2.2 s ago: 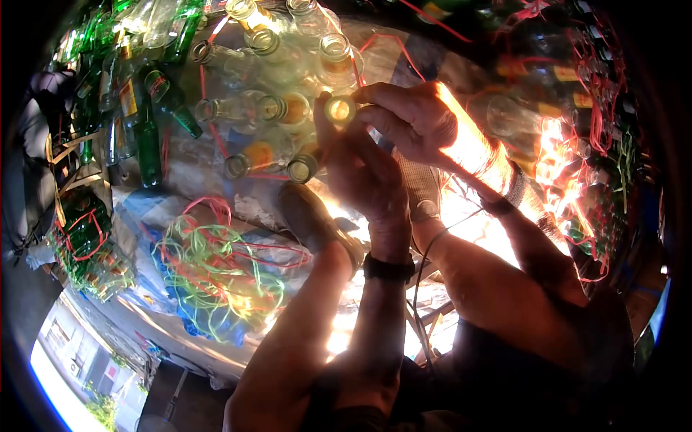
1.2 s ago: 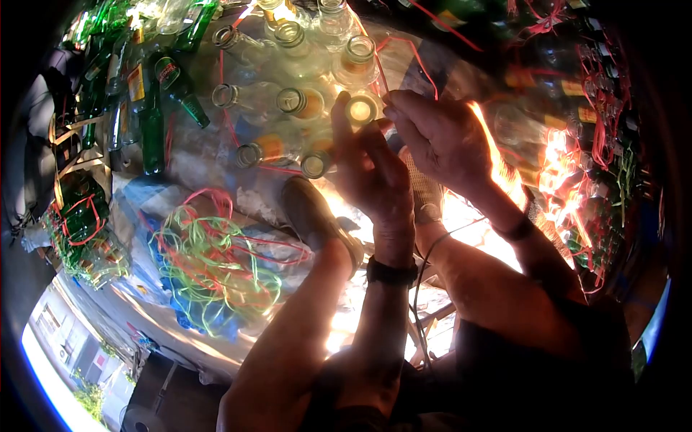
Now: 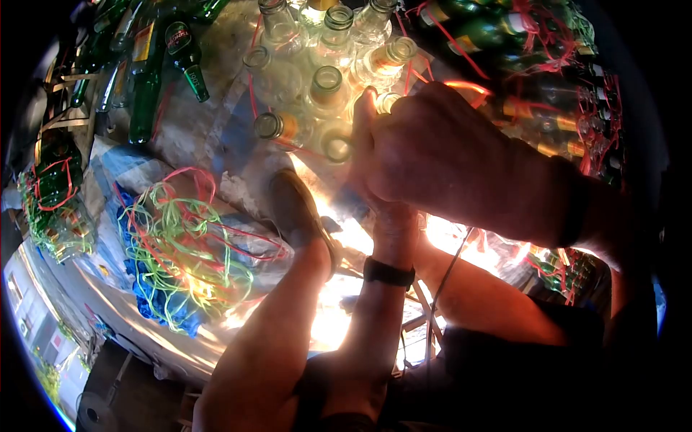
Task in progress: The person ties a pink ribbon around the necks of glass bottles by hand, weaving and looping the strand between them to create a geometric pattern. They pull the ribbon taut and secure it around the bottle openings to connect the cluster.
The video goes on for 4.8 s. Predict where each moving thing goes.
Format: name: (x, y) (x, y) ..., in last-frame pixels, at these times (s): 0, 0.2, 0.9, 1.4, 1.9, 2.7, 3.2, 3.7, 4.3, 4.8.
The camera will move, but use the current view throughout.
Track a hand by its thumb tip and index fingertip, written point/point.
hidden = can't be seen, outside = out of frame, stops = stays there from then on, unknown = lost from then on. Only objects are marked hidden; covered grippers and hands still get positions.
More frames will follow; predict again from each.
pink plastic ribbon: (409, 82) (310, 151) (374, 134) (408, 90) (406, 103) (400, 121) (396, 127) (369, 147) (362, 151) (361, 148)
left hand: (399, 128)/(380, 107) (400, 129)/(386, 112) (388, 118)/(368, 90) (397, 121)/(396, 112) (401, 126)/(381, 110) (385, 136)/(376, 125) (392, 139)/(391, 134) (375, 137)/(374, 137) (367, 142)/(370, 143) (365, 145)/(368, 139)
right hand: (390, 160)/(388, 147) (392, 148)/(386, 139) (406, 66)/(422, 76) (411, 92)/(412, 88) (417, 127)/(410, 121) (386, 181)/(384, 155) (392, 197)/(383, 177) (412, 130)/(399, 120) (379, 128)/(384, 123) (376, 124)/(380, 119)

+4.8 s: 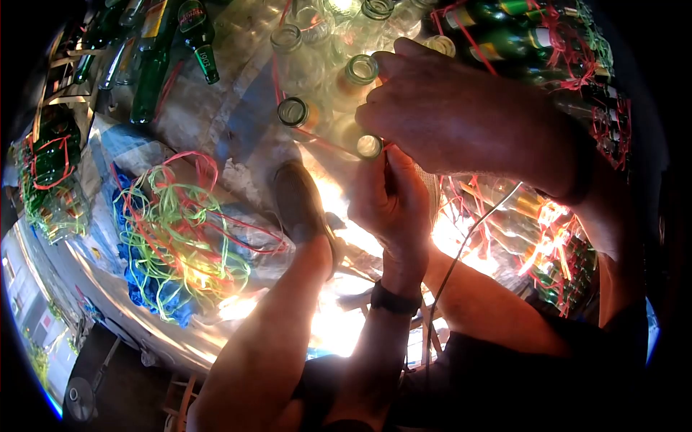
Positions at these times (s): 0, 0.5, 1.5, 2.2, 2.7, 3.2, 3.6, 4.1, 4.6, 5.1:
pink plastic ribbon: (385, 147) (386, 138) (398, 125) (403, 109) (393, 96) (393, 97) (395, 114) (395, 134) stops
left hand: (389, 144)/(391, 138) (389, 144)/(397, 137) (402, 135)/(415, 128) (405, 132)/(416, 120) (404, 128)/(419, 120) (408, 128)/(424, 125) (403, 129)/(421, 122) (404, 127)/(415, 114) (401, 131)/(416, 116) (404, 133)/(420, 138)
right hand: (404, 123)/(410, 118) (401, 120)/(390, 115) (412, 104)/(403, 80) (433, 56)/(412, 49) (418, 71)/(383, 41) (412, 59)/(361, 45) (383, 66)/(349, 44) (376, 74)/(341, 52) (369, 76)/(336, 53) (365, 78)/(338, 53)

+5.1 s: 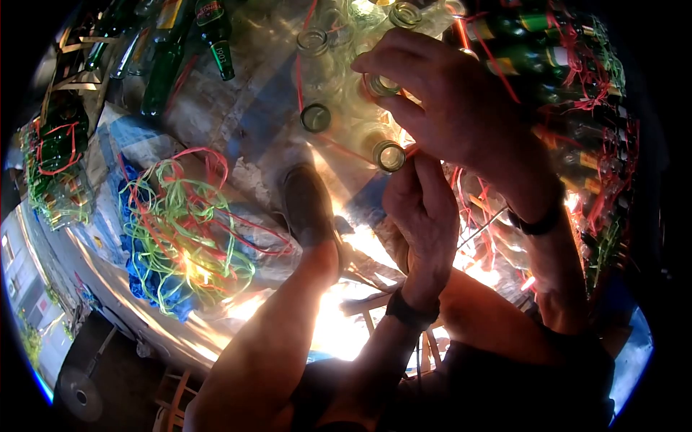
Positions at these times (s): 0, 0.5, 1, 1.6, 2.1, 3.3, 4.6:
pink plastic ribbon: (411, 149) (411, 132) (402, 134) (404, 138) (428, 209) (396, 130) (400, 124)
left hand: (423, 147)/(438, 152) (420, 161)/(433, 156) (403, 165)/(418, 168) (413, 170)/(413, 185) (417, 144)/(387, 160) (364, 115)/(345, 130) (358, 145)/(355, 155)
right hand: (389, 88)/(365, 61) (445, 124)/(397, 66) (430, 127)/(383, 70) (435, 124)/(392, 76) (432, 125)/(394, 72) (432, 124)/(406, 78) (416, 131)/(388, 75)

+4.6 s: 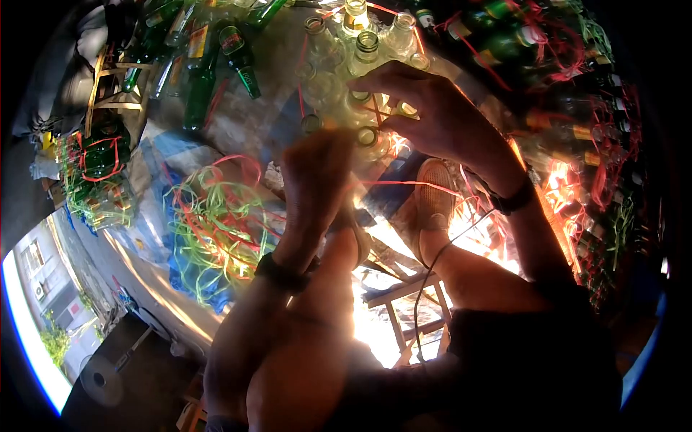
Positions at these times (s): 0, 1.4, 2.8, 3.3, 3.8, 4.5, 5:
pink plastic ribbon: (377, 117) (381, 123) (348, 137) (345, 135) (333, 133) (338, 132) (359, 118)
left hand: (347, 136)/(348, 144) (345, 151)/(350, 151) (347, 138)/(348, 141) (342, 133)/(342, 139) stops
right hand: (389, 120)/(356, 82) (400, 109)/(361, 77) (380, 124)/(352, 123) (373, 119)/(346, 123) (370, 126)/(327, 124) (359, 118)/(334, 111) (391, 93)/(391, 85)

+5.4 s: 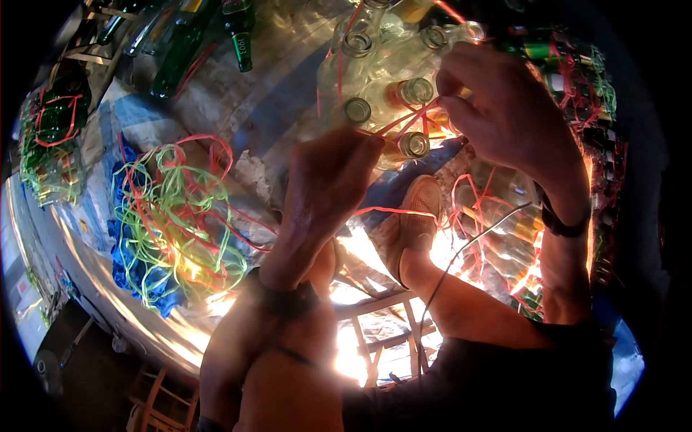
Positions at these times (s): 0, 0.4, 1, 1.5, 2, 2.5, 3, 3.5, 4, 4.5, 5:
pink plastic ribbon: (409, 117) (408, 113) (403, 112) (395, 115) (392, 117) (388, 117) (382, 116) (394, 121) (422, 137) (421, 140) (431, 136)
bundle of clear glass bottles: (396, 78) (396, 78) (396, 78) (396, 78) (396, 78) (396, 78) (400, 82) (404, 83) (409, 85) (415, 87) (413, 81)
left hand: (380, 139)/(377, 144) (374, 140)/(370, 153) (371, 139)/(376, 149) (377, 138)/(381, 143) (356, 143)/(361, 142) (344, 133)/(335, 107) (337, 129)/(336, 90) (340, 139)/(347, 102) (383, 175)/(392, 140) (381, 172)/(395, 137) (415, 145)/(425, 133)
right hand: (451, 94)/(461, 84) (446, 79)/(452, 72) (422, 62)/(423, 59) (423, 62)/(439, 72) (423, 62)/(433, 80) (441, 134)/(441, 104) (399, 155)/(412, 130) (416, 157)/(420, 129) (457, 156)/(455, 138) (438, 163)/(445, 140) (433, 161)/(441, 151)

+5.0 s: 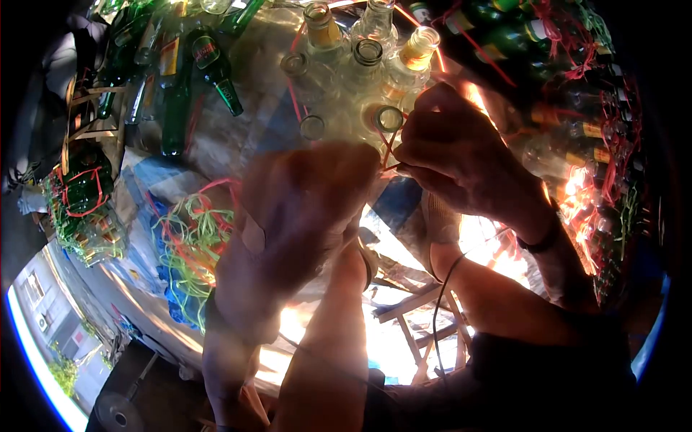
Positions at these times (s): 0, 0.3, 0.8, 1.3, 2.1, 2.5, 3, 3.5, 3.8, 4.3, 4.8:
pink plastic ribbon: (387, 151) (387, 149) (386, 150) (386, 153) (385, 153) (343, 158) (343, 156) (352, 153) (361, 145) (379, 140) (381, 130)
bundle of clear glass bottles: (363, 95) (363, 92) (360, 97) (360, 101) (336, 101) stops
left hand: (374, 165)/(378, 152) (344, 146)/(341, 142) (342, 157)/(342, 146) (337, 170)/(333, 161) (334, 167)/(333, 161) (338, 156)/(338, 152) (345, 143)/(344, 143) (347, 142)/(352, 140) (348, 146)/(355, 143) stops
right hand: (411, 167)/(413, 156) (413, 169)/(417, 161) (416, 167)/(422, 158) (410, 163)/(422, 158) (420, 160)/(414, 143) (388, 141)/(361, 138) (373, 145)/(352, 147) (383, 136)/(378, 132) (393, 133)/(395, 127) (425, 122)/(426, 115) (425, 102)/(427, 90)

